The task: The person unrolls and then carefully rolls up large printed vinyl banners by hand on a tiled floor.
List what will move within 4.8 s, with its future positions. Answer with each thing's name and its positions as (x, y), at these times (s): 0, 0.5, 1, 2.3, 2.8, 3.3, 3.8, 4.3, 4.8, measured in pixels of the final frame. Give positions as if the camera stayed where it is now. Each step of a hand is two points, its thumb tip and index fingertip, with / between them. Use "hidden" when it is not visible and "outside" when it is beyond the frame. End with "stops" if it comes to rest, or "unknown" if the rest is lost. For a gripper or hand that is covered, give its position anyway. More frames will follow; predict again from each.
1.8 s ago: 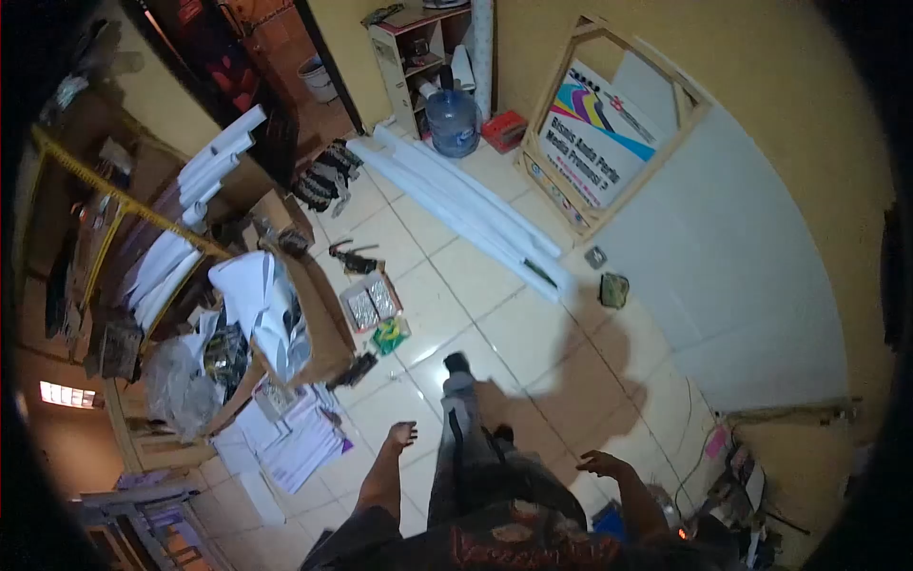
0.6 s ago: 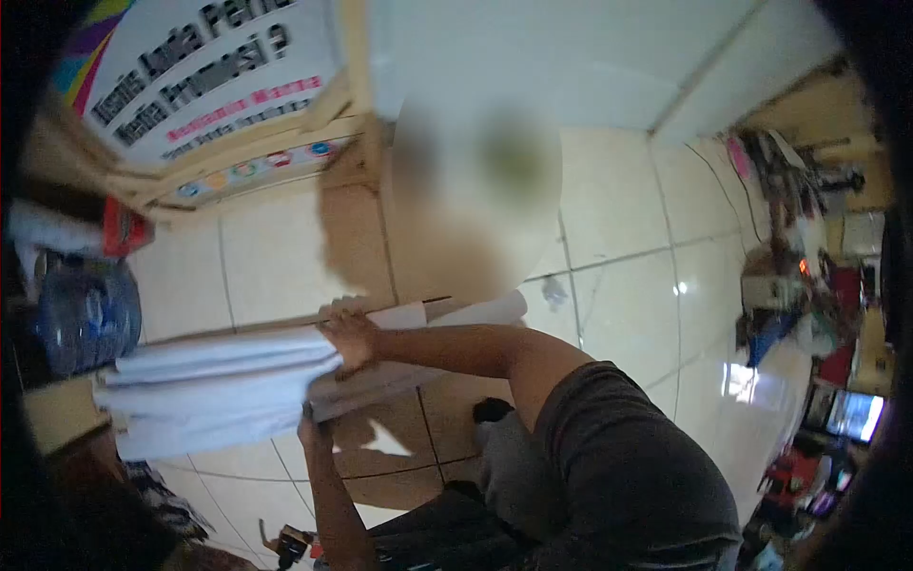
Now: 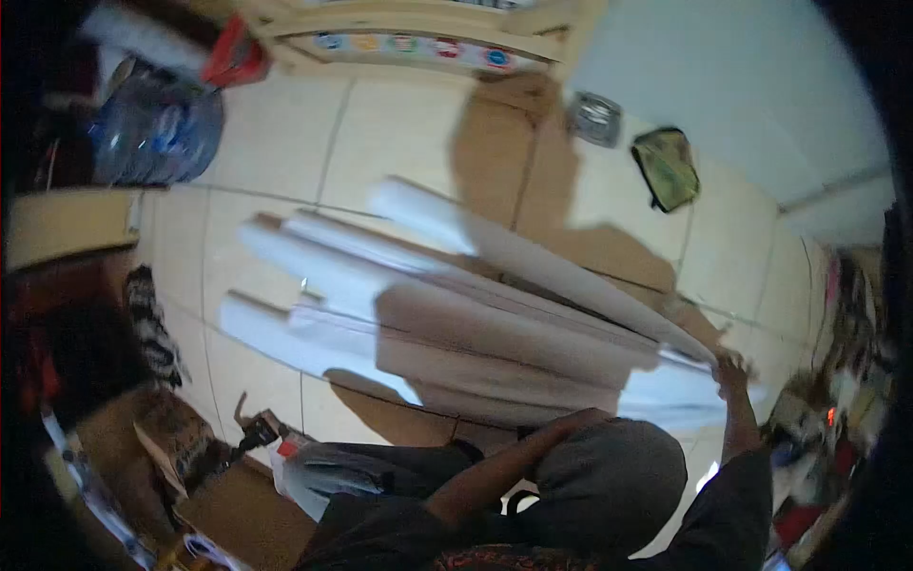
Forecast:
white vinyl banner with planets and cartoon figures: (542, 268) (644, 305) (665, 271) (763, 360) hidden hidden outside (595, 568) (597, 568)
bundle of rolled white banners: (471, 335) (521, 342) (555, 308) (723, 412) stops
left hand: (608, 412)/(603, 419) (495, 359)/(484, 366) (563, 345)/(559, 359) (445, 366)/(439, 356) outside outside (656, 561)/(654, 556) (667, 530)/(667, 519) (646, 544)/(647, 532)
right hand: (715, 385)/(720, 353) (531, 288)/(545, 249) (683, 289)/(697, 252) (727, 285)/(741, 255) unknown

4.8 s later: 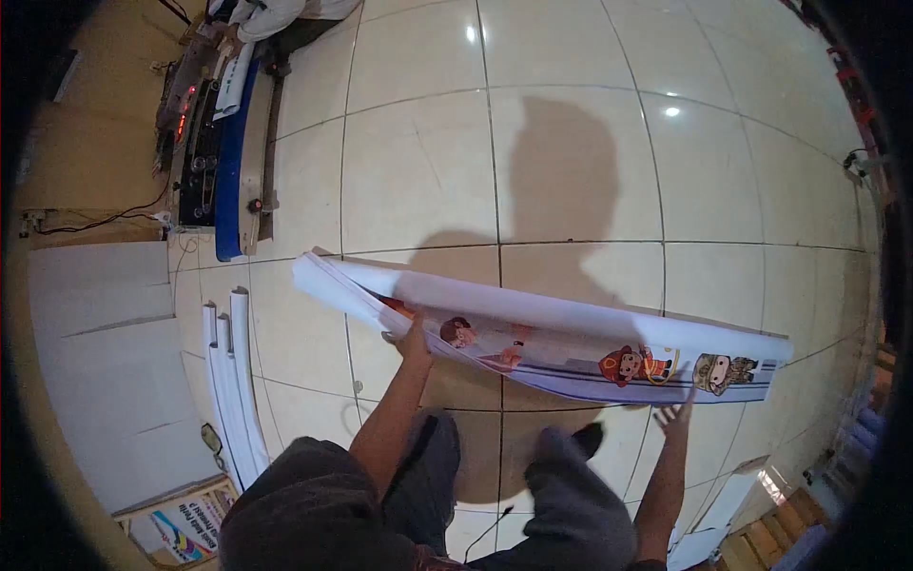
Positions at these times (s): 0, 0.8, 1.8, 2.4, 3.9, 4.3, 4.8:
white vinyl banner with planets and cartoon figures: (549, 340) (715, 193) (736, 302) (766, 329) (745, 299) (760, 302) (768, 278)
left hand: (415, 313)/(388, 332) (553, 162)/(515, 153) (585, 304)/(580, 307) (652, 412)/(636, 405) (573, 415)/(579, 405) (571, 407)/(578, 403) (558, 361)/(556, 361)
right hand: (689, 389)/(676, 396) (836, 309)/(830, 306) (645, 435)/(659, 413) (661, 436)/(680, 408) (614, 430)/(628, 405) (697, 412)/(700, 399) (776, 407)/(775, 405)

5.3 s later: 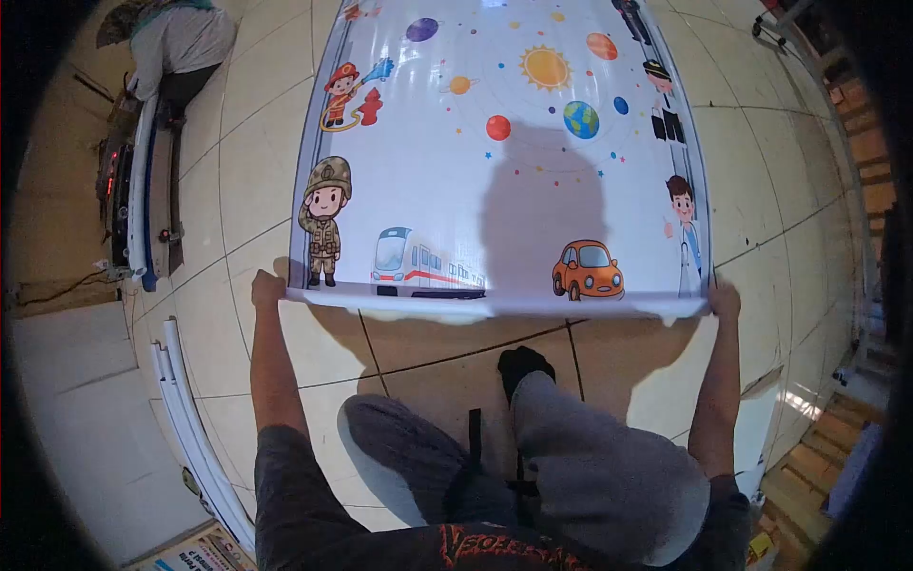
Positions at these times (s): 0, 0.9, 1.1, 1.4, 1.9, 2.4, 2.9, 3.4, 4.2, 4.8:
white vinyl banner with planets and cartoon figures: (502, 126) (500, 85) (513, 89) (537, 116) (539, 67) (509, 71) (499, 69) (506, 42) (526, 21) (499, 13)
left hand: (276, 280)/(269, 277) (376, 303)/(382, 268) (353, 305)/(356, 277) (408, 296)/(415, 265) (436, 267)/(436, 228) (374, 270)/(380, 234) (419, 240)/(427, 202) (450, 189)/(458, 156) (441, 129)/(451, 102) (430, 115)/(434, 92)
right hand: (699, 291)/(714, 282) (646, 292)/(640, 273) (666, 300)/(664, 274) (664, 309)/(662, 281) (657, 257)/(658, 232) (674, 271)/(667, 246) (583, 250)/(570, 220) (568, 195)/(556, 172) (554, 120)/(543, 107) (550, 112)/(537, 98)

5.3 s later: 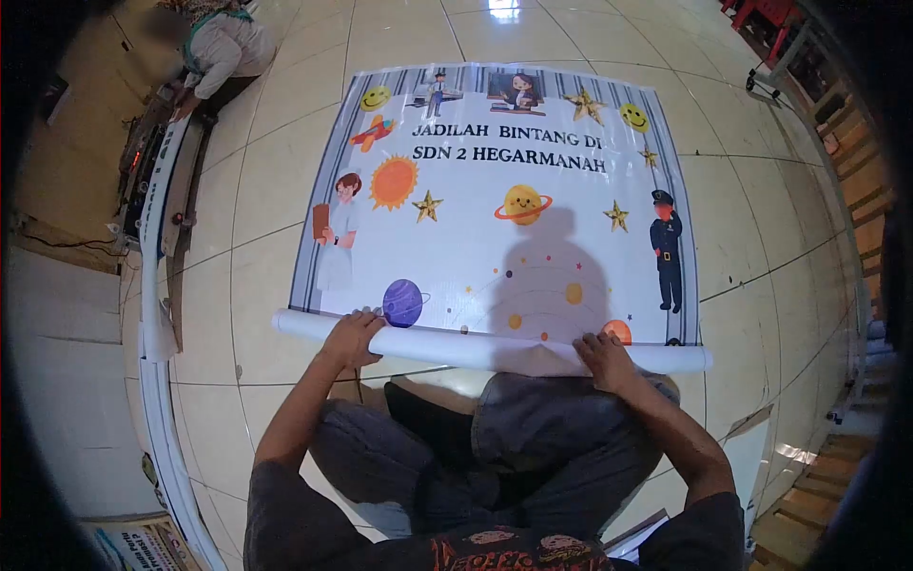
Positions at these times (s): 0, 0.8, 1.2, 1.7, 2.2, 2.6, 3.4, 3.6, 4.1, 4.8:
white vinyl banner with planets and cartoon figures: (499, 228) (503, 177) (504, 158) (502, 154) (498, 147) (500, 142) (507, 158) (519, 163) (510, 169) (501, 168)
left hand: (378, 357)/(385, 321) (407, 253)/(418, 226) (417, 201)/(423, 183) (413, 177)/(425, 145) (421, 151)/(426, 129) (424, 144)/(433, 116) (457, 139)/(459, 112) (377, 132)/(367, 118) (311, 136)/(318, 141) (311, 127)/(316, 142)
right hand: (587, 372)/(575, 336) (572, 263)/(559, 233) (566, 227)/(551, 200) (549, 192)/(539, 165) (542, 156)/(529, 133) (549, 147)/(536, 122) (593, 137)/(596, 126) (688, 166)/(699, 162) (694, 173)/(693, 173) (697, 190)/(697, 189)

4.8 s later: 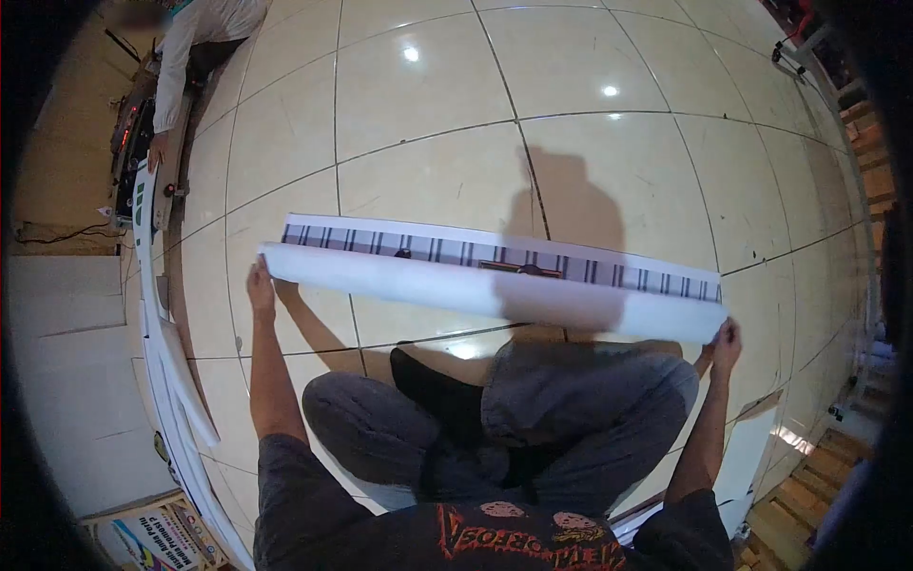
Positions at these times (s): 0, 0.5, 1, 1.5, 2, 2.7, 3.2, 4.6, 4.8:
white vinyl banner with planets and cartoon figures: (499, 281) (498, 278) (394, 189) (323, 186) (279, 135) (253, 102) stops
blue school welcome vinyl banner: hidden hidden hidden (193, 426) (193, 426) (223, 450) (137, 456) hidden hidden
left hand: (261, 258)/(272, 271) (299, 241)/(290, 233) (310, 358)/(302, 360) (266, 420)/(263, 412) (234, 474)/(244, 479) (229, 492)/(240, 492) (234, 484)/(239, 482) unknown
right hand: (725, 319)/(725, 313) (709, 320)/(722, 325) (346, 245)/(352, 209) (301, 394)/(277, 349) (210, 348)/(188, 335) (198, 428)/(192, 431) (90, 430)/(89, 438) unknown

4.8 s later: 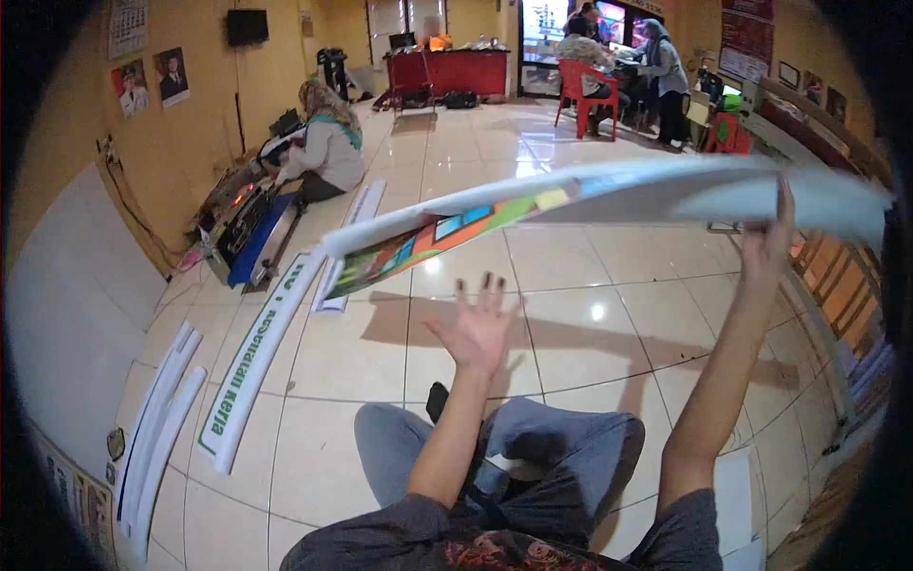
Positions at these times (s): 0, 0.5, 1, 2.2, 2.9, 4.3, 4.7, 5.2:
blue school welcome vinyl banner: (599, 193) (529, 386) (545, 393) (521, 274) (527, 266) (595, 272) (595, 272) (608, 247)
left hand: (428, 306)/(479, 272) (408, 353)/(397, 345) (386, 345)/(389, 346) (353, 366)/(357, 375) (359, 391)/(352, 395) (731, 329)/(727, 322) (662, 260)/(658, 252) (628, 302)/(619, 290)
right hand: (782, 184)/(773, 172) (687, 411)/(682, 403) (684, 410)/(682, 423) (678, 367)/(672, 364) (657, 385)/(659, 379) (706, 498)/(720, 492) (718, 478)/(729, 472) (736, 391)/(738, 387)

